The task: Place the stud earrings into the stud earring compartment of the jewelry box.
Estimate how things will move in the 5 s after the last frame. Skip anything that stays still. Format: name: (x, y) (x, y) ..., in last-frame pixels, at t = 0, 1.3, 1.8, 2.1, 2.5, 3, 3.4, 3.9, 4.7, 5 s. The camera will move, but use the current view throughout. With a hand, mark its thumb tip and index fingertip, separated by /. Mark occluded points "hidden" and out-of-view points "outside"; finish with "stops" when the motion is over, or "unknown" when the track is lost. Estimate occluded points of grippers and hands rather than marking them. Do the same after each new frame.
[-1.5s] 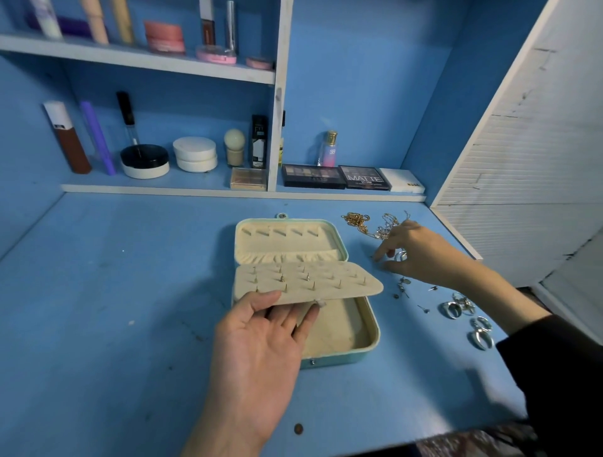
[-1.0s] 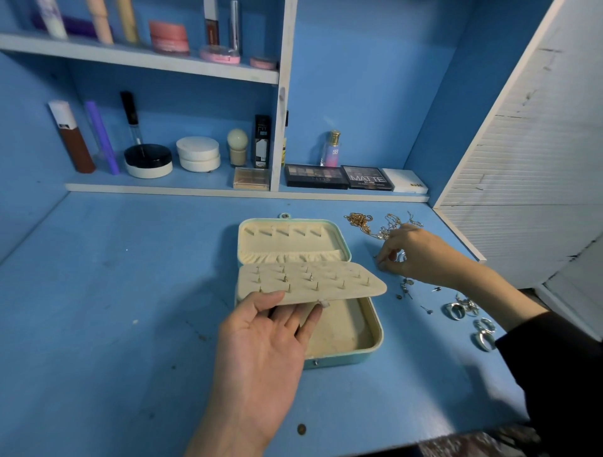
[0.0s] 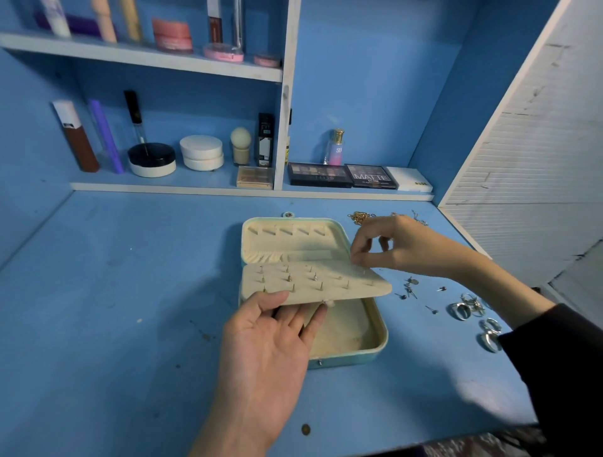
tiny earring back: (352, 260) (319, 259) (311, 268) (310, 269) (309, 268) (310, 272) (310, 270) (309, 270) hidden hidden
left hand: (289, 294)/(302, 260) (290, 296)/(299, 262) (289, 294)/(301, 258) (288, 294)/(297, 256) (290, 295)/(297, 258) (288, 298)/(298, 259) (286, 293)/(295, 255) (286, 291)/(294, 257) (288, 290)/(293, 257) (284, 279)/(293, 255)
right hand: (354, 262)/(354, 264) (322, 257)/(318, 260) (311, 265)/(311, 269) (309, 269)/(306, 269) (311, 267)/(304, 268) (311, 269)/(307, 272) (310, 268)/(305, 270) (311, 268)/(307, 270) (310, 261)/(308, 258) (330, 301)/(331, 283)

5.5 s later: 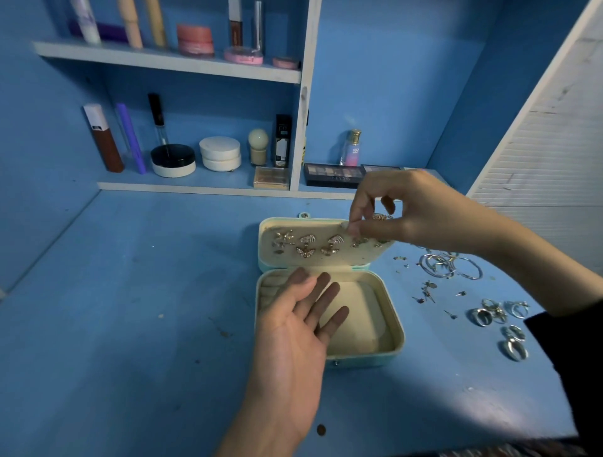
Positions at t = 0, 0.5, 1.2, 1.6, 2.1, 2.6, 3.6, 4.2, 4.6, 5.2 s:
cream earring holder panel: (325, 245) (323, 230) (323, 231) (323, 233) (325, 254) (326, 239) (322, 233) stops
small oblong stud earring: hidden hidden hidden hidden hidden hidden (423, 268) (345, 244) stops
left hand: (315, 283)/(317, 263) (336, 271)/(328, 242) (338, 266)/(329, 233) (325, 266)/(331, 244) (323, 274)/(293, 265) (269, 223)/(276, 211) (259, 225)/(250, 185) (258, 230)/(259, 189) (259, 232)/(257, 187) (324, 265)/(319, 243)
right hand: (343, 231)/(350, 227) (337, 198)/(349, 199) (337, 200)/(351, 201) (340, 204)/(350, 207) (351, 240)/(359, 239) (377, 205)/(370, 187) (424, 269)/(422, 271) (346, 248)/(345, 250) (348, 241)/(356, 248) (369, 217)/(353, 195)

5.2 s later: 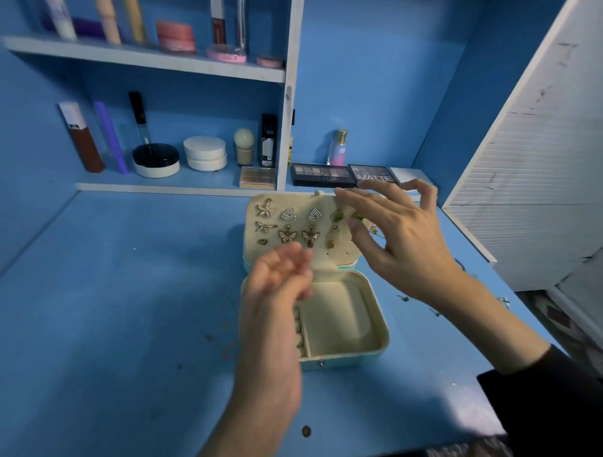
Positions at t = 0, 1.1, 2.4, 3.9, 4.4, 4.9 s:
cream earring holder panel: (308, 233) (315, 275) (315, 287) stops
tiny earring back: hidden (392, 267) (382, 267) (338, 265) stops
left hand: (308, 266)/(303, 244) (343, 290)/(335, 266) (340, 303)/(339, 277) (339, 305)/(337, 272) stops
right hand: (353, 216)/(337, 195) (414, 239)/(386, 214) (383, 267)/(381, 268) (339, 264)/(340, 267) (336, 266)/(336, 268) (338, 268)/(332, 268)

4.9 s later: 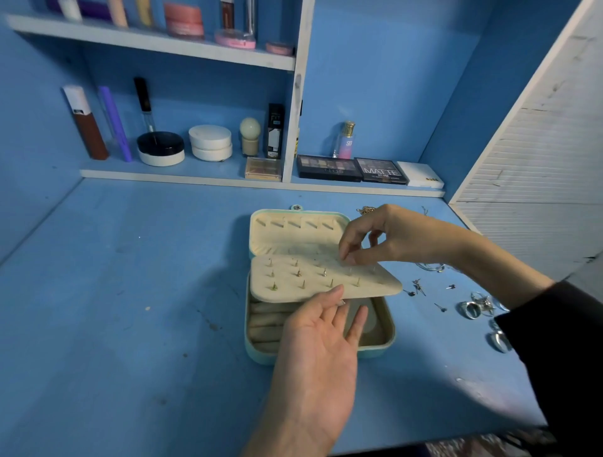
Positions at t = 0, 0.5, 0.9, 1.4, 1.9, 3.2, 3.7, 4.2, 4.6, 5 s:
cream earring holder panel: (322, 278) (321, 280) (321, 279) (321, 278) (323, 273) (309, 222) stops
small round silver stud earring: (442, 308) (442, 308) (442, 308) (442, 308) (442, 308) (442, 308) (442, 308) (447, 311) (436, 296) (371, 246)
left hand: (347, 296)/(342, 263) (347, 295)/(344, 267) (348, 295)/(342, 269) (348, 294)/(343, 265) (342, 288)/(343, 263) (257, 235)/(251, 210) (262, 237)/(256, 209) stops
right hand: (346, 261)/(339, 261) (343, 265)/(339, 269) (342, 263)/(338, 268) (342, 263)/(336, 268) (389, 275)/(368, 260) (360, 226)/(355, 219) (384, 247)/(371, 238) (439, 315)/(439, 305) (432, 294)/(435, 296) (372, 244)/(373, 247)

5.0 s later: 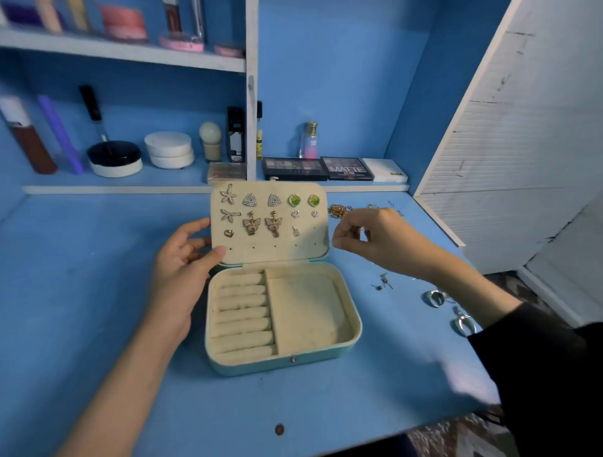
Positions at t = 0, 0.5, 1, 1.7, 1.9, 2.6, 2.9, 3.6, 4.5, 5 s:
small round silver stud earring: (334, 244) (315, 230) (315, 230) (315, 230) (315, 230) (315, 230) (315, 230) (315, 230) (315, 230) hidden
tiny earring back: hidden hidden (355, 247) (355, 247) (355, 247) (353, 247) (353, 247) (331, 181) (326, 187) (344, 202)
left hand: (225, 246)/(216, 216) (224, 247)/(217, 217) (224, 246)/(216, 215) (224, 246)/(216, 214) (224, 246)/(216, 214) (225, 245)/(216, 214) (223, 246)/(216, 215) (224, 245)/(216, 214) (316, 249)/(327, 235) (318, 248)/(323, 236)
right hand: (335, 242)/(336, 245) (318, 226)/(320, 232) (343, 215)/(343, 219) (367, 245)/(365, 248) (359, 250)/(368, 251) (359, 245)/(356, 245) (357, 243)/(350, 245) (336, 180)/(334, 184) (330, 182)/(327, 187) (347, 200)/(344, 205)

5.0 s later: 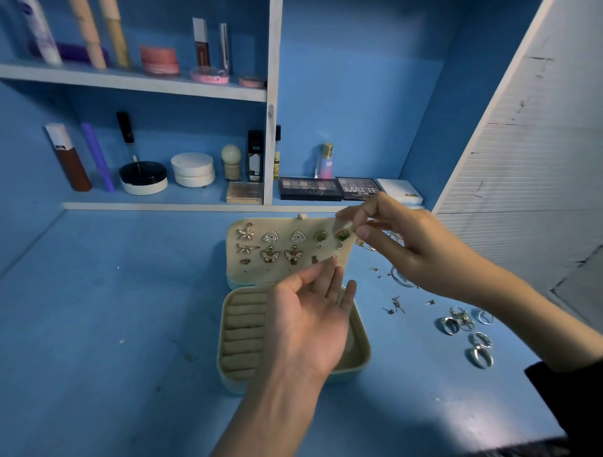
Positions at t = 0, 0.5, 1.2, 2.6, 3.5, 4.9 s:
cream earring holder panel: (290, 252) (289, 283) (294, 303) (295, 302) (295, 302) (296, 297)
tiny earring back: (355, 229) (376, 279) (339, 279) (340, 286) (338, 287) hidden
left hand: (329, 272)/(335, 260) (346, 281)/(349, 270) (357, 314)/(340, 281) (352, 313)/(342, 282) (352, 312)/(344, 288) (365, 319)/(340, 280)
right hand: (358, 227)/(356, 231) (375, 278)/(381, 282) (341, 277)/(337, 281) (343, 284)/(337, 284) (337, 282)/(334, 285) (369, 300)/(350, 287)

